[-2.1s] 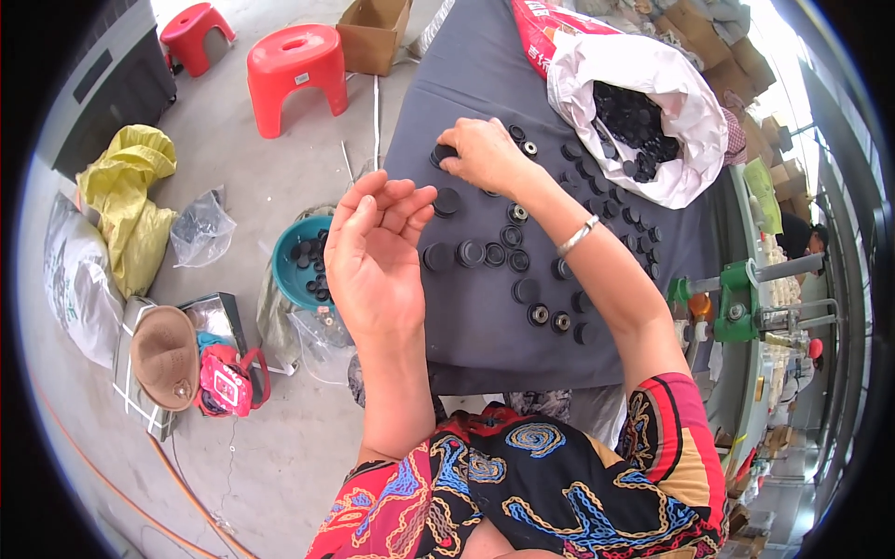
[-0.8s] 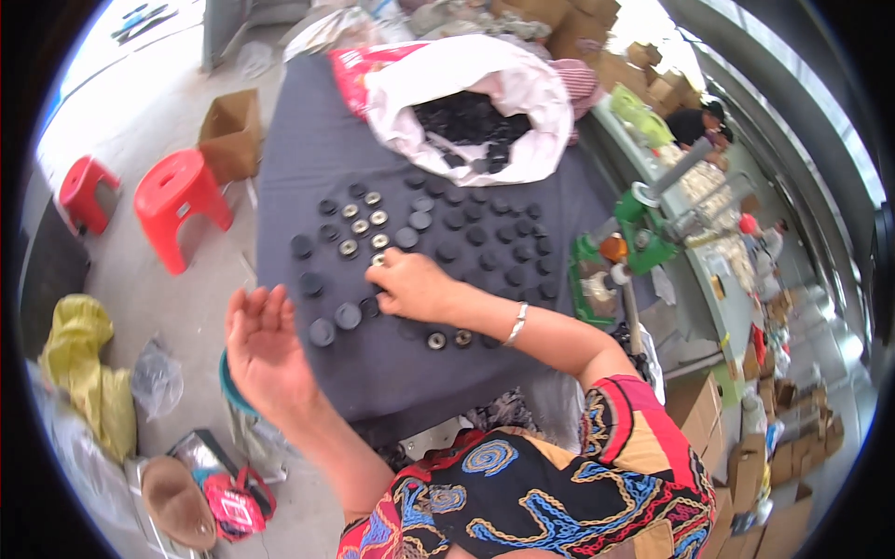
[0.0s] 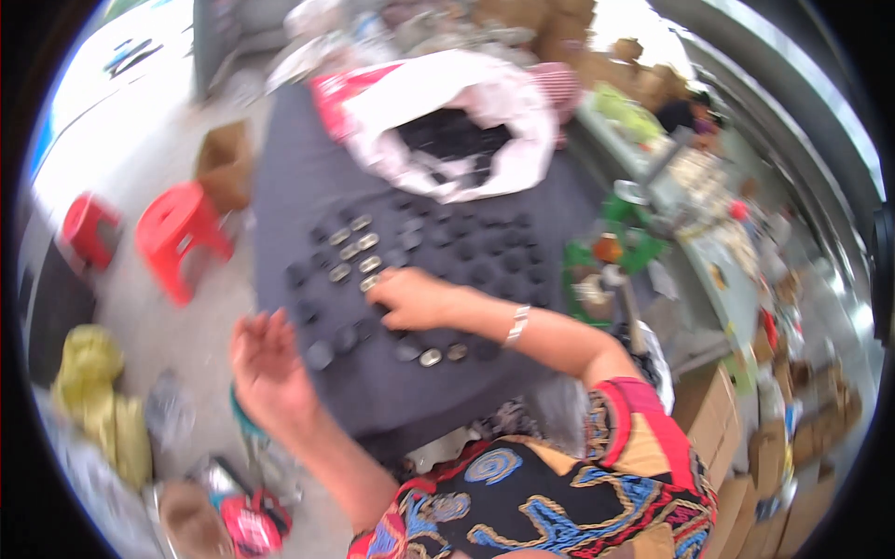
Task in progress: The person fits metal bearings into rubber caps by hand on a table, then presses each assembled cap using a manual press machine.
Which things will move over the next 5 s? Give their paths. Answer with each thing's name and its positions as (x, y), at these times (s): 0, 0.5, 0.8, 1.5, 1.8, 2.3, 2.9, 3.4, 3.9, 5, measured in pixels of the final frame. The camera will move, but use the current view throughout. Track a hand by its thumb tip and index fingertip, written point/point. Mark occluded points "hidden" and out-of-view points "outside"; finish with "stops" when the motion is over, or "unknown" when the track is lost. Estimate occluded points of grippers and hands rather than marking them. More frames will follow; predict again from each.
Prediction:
black rubber cap: (364, 330) (364, 330) (364, 330) (364, 330) (367, 328) (383, 327) (377, 279) (372, 297) stops
black rubber cap: (399, 324) (399, 324) (399, 324) (399, 324) (399, 324) (399, 324) (399, 324) (402, 319) (406, 313) (376, 260)
right hand: (390, 314)/(379, 300) (357, 271)/(345, 255) (350, 274)/(340, 257) (355, 289)/(347, 267) (382, 339)/(370, 316) (397, 332)/(384, 313) (385, 285)/(382, 267) (390, 322)/(399, 296) (402, 324)/(399, 303) (383, 269)/(373, 251)

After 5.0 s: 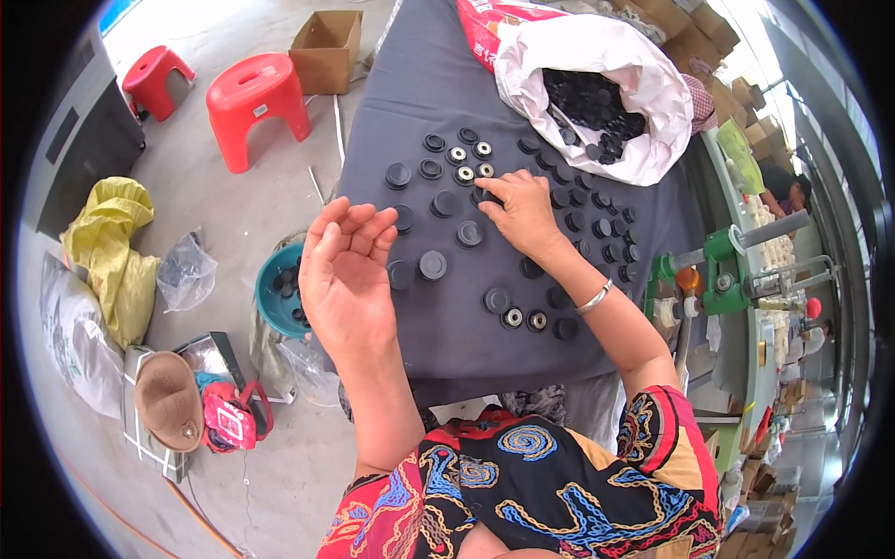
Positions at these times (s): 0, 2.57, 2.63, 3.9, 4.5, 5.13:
black rubber cap: (429, 169) (458, 179) stops
black rubber cap: (434, 143) (434, 143) (434, 143) (464, 143) (443, 146) (444, 145)
right hand: (485, 208)/(480, 185) (462, 186)/(457, 168) (462, 182)/(458, 165) (468, 153)/(461, 134) (450, 153)/(442, 134) (472, 142)/(484, 129)

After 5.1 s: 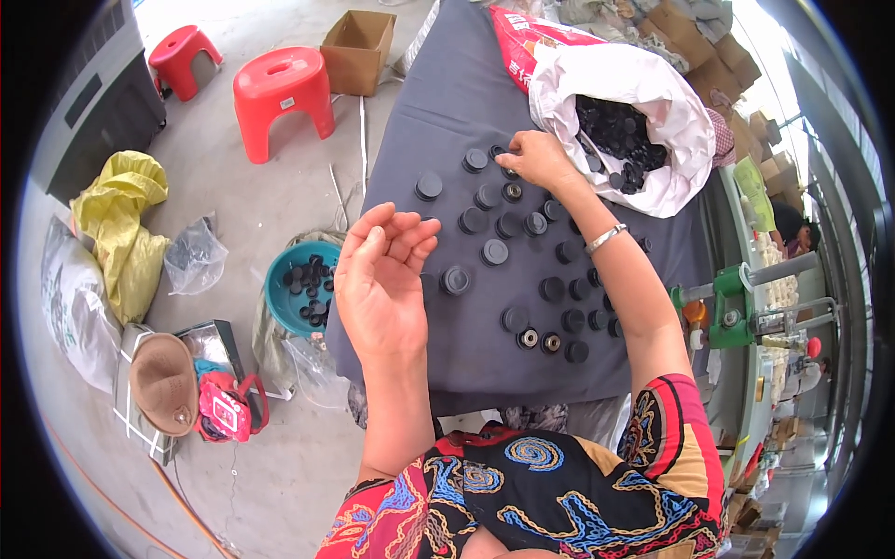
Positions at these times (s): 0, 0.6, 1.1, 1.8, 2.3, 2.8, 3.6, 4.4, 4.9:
black rubber cap: (498, 152) (511, 147) (519, 148) (514, 160) stops
right hand: (502, 159)/(514, 147) (505, 150)/(510, 136) (514, 163)/(512, 143) (511, 176)/(513, 155) (511, 171)/(515, 148) (513, 140)/(521, 129) (487, 147)/(497, 144) (619, 343)/(619, 330) (610, 339)/(612, 322)

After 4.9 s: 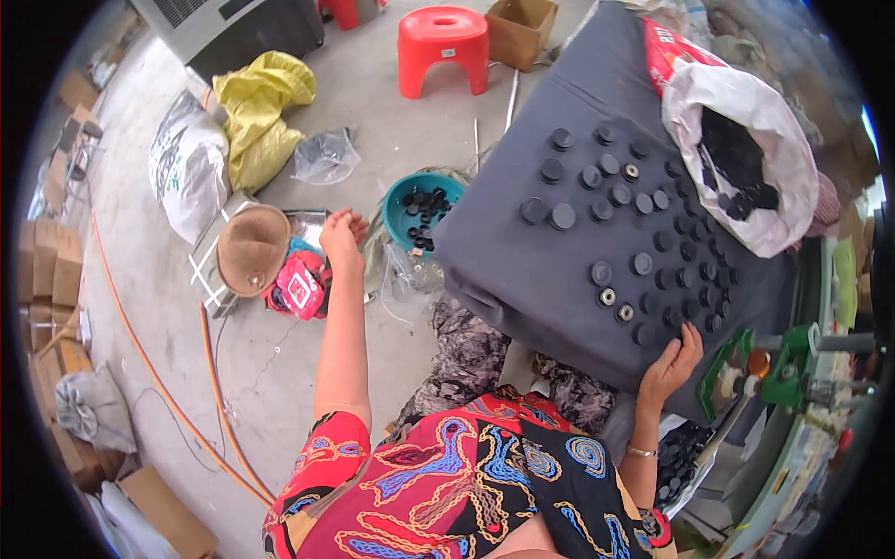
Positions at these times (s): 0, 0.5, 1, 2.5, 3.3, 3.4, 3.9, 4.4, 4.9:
handful of black rubber caps: hidden hidden hidden hidden hidden hidden hidden (396, 224) (394, 285)
left hand: (350, 215)/(352, 207) (423, 232)/(428, 222) (411, 235)/(411, 231) (572, 198)/(576, 190) (564, 196)/(567, 187) (563, 196)/(565, 187) (544, 197)/(546, 188) (400, 217)/(398, 208) (383, 285)/(386, 254)
right hand: (677, 341)/(684, 325) (684, 348)/(692, 331) (668, 345)/(677, 329) (657, 344)/(672, 334) (658, 343)/(671, 333) (658, 343)/(672, 333) (655, 344)/(669, 333) (666, 340)/(677, 331) (648, 341)/(664, 330)

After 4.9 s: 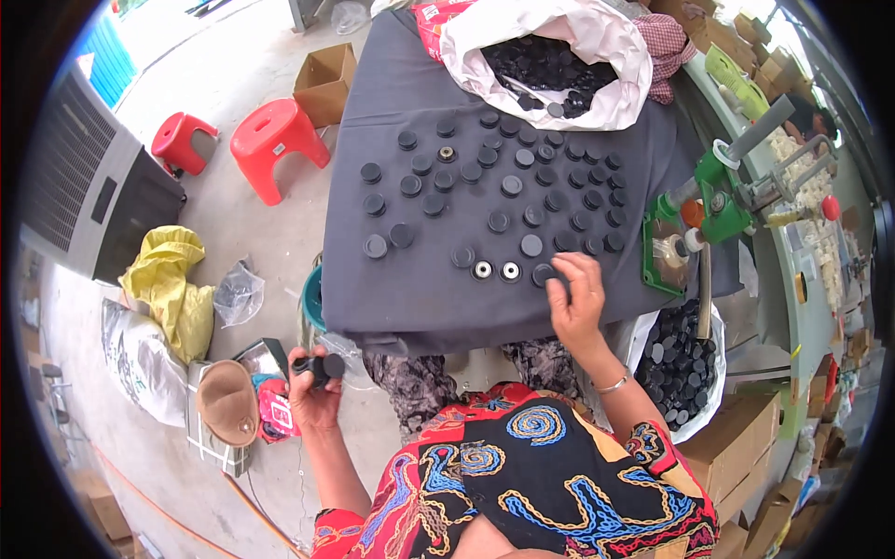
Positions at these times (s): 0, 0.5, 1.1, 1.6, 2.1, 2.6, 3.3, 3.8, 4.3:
handful of black rubber caps: (319, 369) (447, 352) (420, 356) (420, 357) (423, 353) (451, 377) (437, 375) stops
black rubber cap: hidden (473, 352) (486, 174) (454, 149) (457, 147) (449, 151) stops
black rubber cap: hidden hidden hidden hidden hidden (462, 357) hidden hidden (456, 298)
left hand: (309, 374)/(300, 349) (446, 352)/(437, 325) (424, 356)/(421, 332) (424, 357)/(426, 335) (430, 355)/(434, 334) (460, 379)/(473, 356) (445, 373)/(452, 350) stops
right hand: (549, 282)/(556, 263) (470, 375)/(472, 334) (484, 197)/(479, 171) (459, 157)/(446, 140) (460, 154)/(454, 133) (469, 366)/(445, 355) (458, 309)/(437, 286) (459, 303)/(444, 288) (463, 287)/(451, 248)

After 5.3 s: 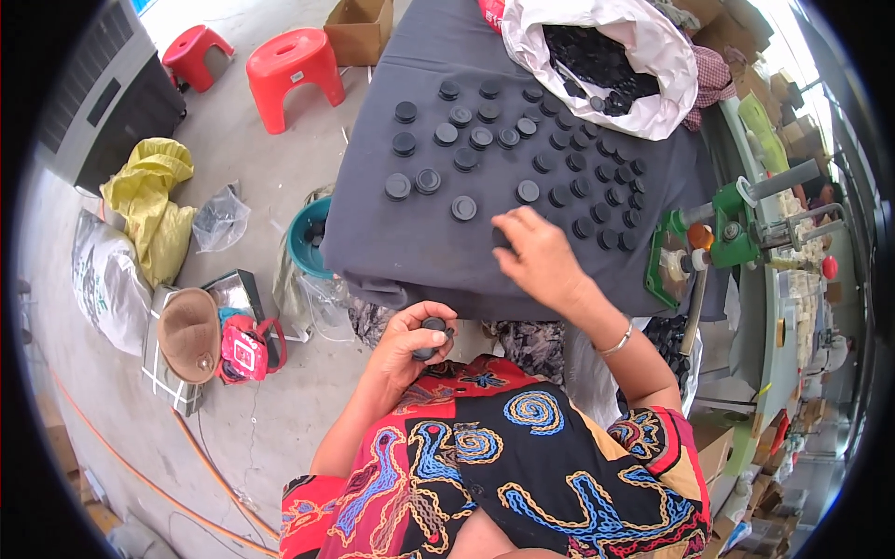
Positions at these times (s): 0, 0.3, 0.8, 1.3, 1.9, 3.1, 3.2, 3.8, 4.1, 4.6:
handful of black rubber caps: (431, 337) (432, 334) (435, 330) (452, 337) (457, 334) (309, 320) (302, 313) (317, 260) hidden hidden
black rubber cap: hidden hidden hidden (464, 319) (470, 313) (533, 245) stops
left hand: (442, 337)/(447, 315) (443, 335)/(449, 313) (447, 327)/(452, 305) (458, 299)/(464, 307) (467, 300)/(465, 311) (297, 291)/(304, 292) (292, 287)/(298, 287) (293, 251)/(308, 249) (283, 252)/(298, 255) (294, 195)/(288, 185)
right hand: (499, 254)/(497, 226) (508, 248)/(504, 223) (493, 249)/(494, 219) (468, 325)/(466, 300) (477, 323)/(478, 293) (568, 249)/(573, 228) (575, 252)/(582, 231) (592, 266)/(602, 244) (577, 269)/(588, 242) (567, 267)/(588, 244)

